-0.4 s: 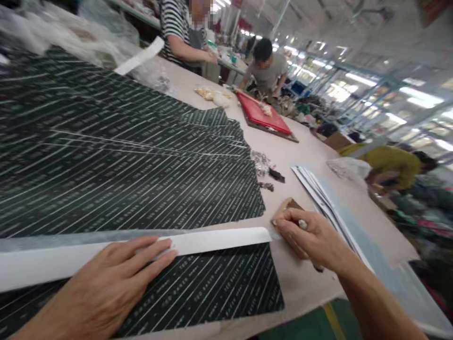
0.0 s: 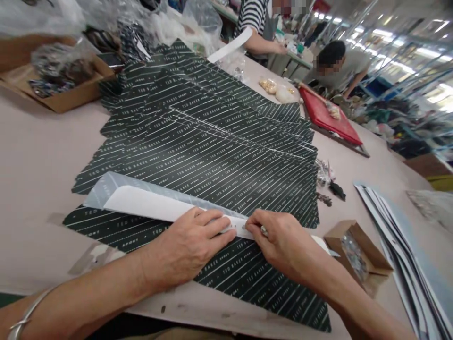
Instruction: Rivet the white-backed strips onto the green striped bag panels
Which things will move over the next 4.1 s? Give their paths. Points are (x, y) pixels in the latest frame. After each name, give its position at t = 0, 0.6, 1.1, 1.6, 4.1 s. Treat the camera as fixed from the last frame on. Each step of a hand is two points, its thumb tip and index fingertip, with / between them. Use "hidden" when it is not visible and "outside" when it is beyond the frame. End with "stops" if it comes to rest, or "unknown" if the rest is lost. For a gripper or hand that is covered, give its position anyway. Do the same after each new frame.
white-handled metal setting tool: (265, 231) (273, 227) (280, 222) (266, 219) (246, 215)
small silver metal washer: (245, 225) (235, 224) stops
left hand: (220, 243)/(234, 234) (220, 243)/(235, 231) (220, 242)/(234, 231) (223, 241)/(235, 233) (219, 243)/(224, 240)
right hand: (253, 225)/(256, 238) (244, 223)/(241, 228) (252, 186)/(249, 196) (298, 185)/(294, 190) (222, 191)/(214, 184)

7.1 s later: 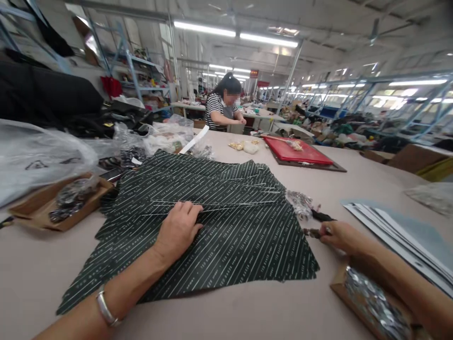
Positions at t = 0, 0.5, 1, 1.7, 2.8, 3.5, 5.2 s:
white-handled metal setting tool: (327, 230) (332, 228) outside outside outside outside (408, 309)
green striped panel with white-backed strip: (202, 246) (194, 268) outside outside outside outside hidden
left hand: (196, 219)/(201, 213) (191, 231)/(196, 231) (203, 310)/(199, 312) outside outside outside unknown
right hand: (325, 238)/(324, 240) (330, 234)/(328, 237) (274, 325)/(278, 326) (237, 335)/outside (240, 338)/outside outside (394, 308)/(384, 307)

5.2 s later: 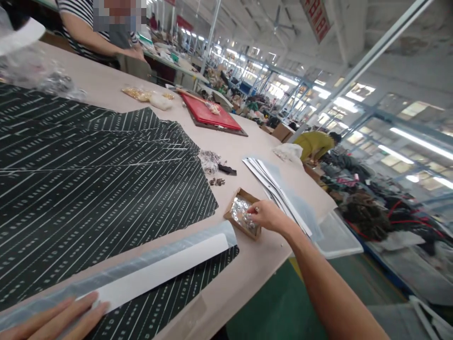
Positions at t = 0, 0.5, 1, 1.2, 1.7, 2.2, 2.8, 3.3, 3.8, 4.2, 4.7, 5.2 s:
white-handled metal setting tool: (258, 212) (250, 218) (259, 240) (207, 269) (136, 282) (125, 278) (130, 275) (147, 281) (136, 290) (137, 296) (138, 269) (70, 301)
small silver metal washer: hidden hidden (237, 218) (184, 244) (87, 304) (91, 308) (95, 307) (94, 305) (85, 312) (88, 310) (86, 311) (77, 318)
right hand: (253, 215)/(249, 217) (247, 219)/(249, 224) (234, 215)/(240, 223) (180, 247)/(197, 251) (92, 300)/(95, 301) (105, 299)/(91, 320) (108, 296)/(100, 309) (108, 296)/(104, 306) (89, 281)/(92, 290) (138, 246)/(133, 262) (159, 212)/(151, 231) (102, 245)/(73, 274)

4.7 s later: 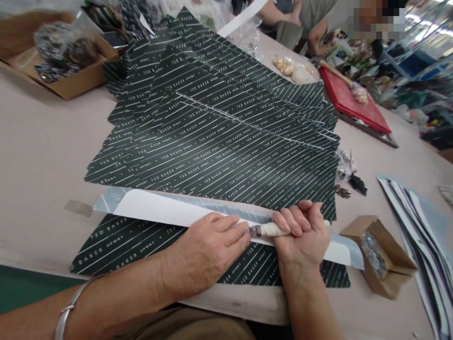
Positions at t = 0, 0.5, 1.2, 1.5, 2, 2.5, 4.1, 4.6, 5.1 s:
white-handled metal setting tool: (283, 229) (292, 233) (292, 230) (289, 230) (277, 233) (258, 225) hidden (452, 260) (384, 201)
green striped panel with white-backed strip: (223, 247) (221, 246) (223, 244) (220, 246) (223, 250) (222, 246) outside hidden hidden
right hand: (321, 196)/(308, 208) (322, 208)/(301, 216) (302, 210)/(283, 218) (315, 202)/(298, 212) (250, 212)/(238, 222) (232, 203)/(223, 217) unknown

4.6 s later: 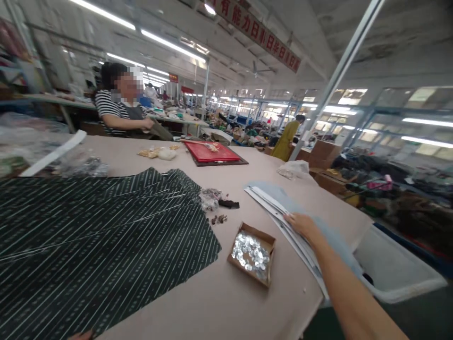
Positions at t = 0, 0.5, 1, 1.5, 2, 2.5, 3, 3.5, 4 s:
white-handled metal setting tool: (289, 216) (239, 212) (223, 220) (225, 219) (229, 224) outside outside outside outside
green striped panel with white-backed strip: (120, 264) (120, 264) (88, 303) (90, 309) outside outside outside outside outside
right hand: (287, 220)/(291, 218) (237, 219)/(238, 218) (223, 224)/(224, 226) (223, 223)/(225, 224) (211, 234)/(218, 231) outside outside outside outside

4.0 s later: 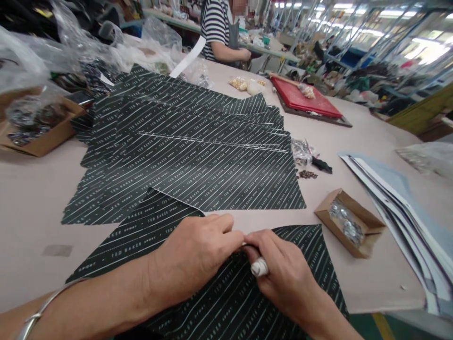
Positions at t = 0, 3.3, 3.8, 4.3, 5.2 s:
white-handled metal setting tool: (260, 268) (372, 220) (327, 227) (231, 215) (247, 206)
green striped panel with white-backed strip: (216, 283) hidden (210, 242) stops
small silver metal washer: hidden hidden (291, 215) (215, 220) (215, 221)
right hand: (251, 247)/(244, 248) (357, 211)/(363, 223) (292, 215)/(298, 227) (223, 219)/(230, 224) (225, 184)/(228, 189)

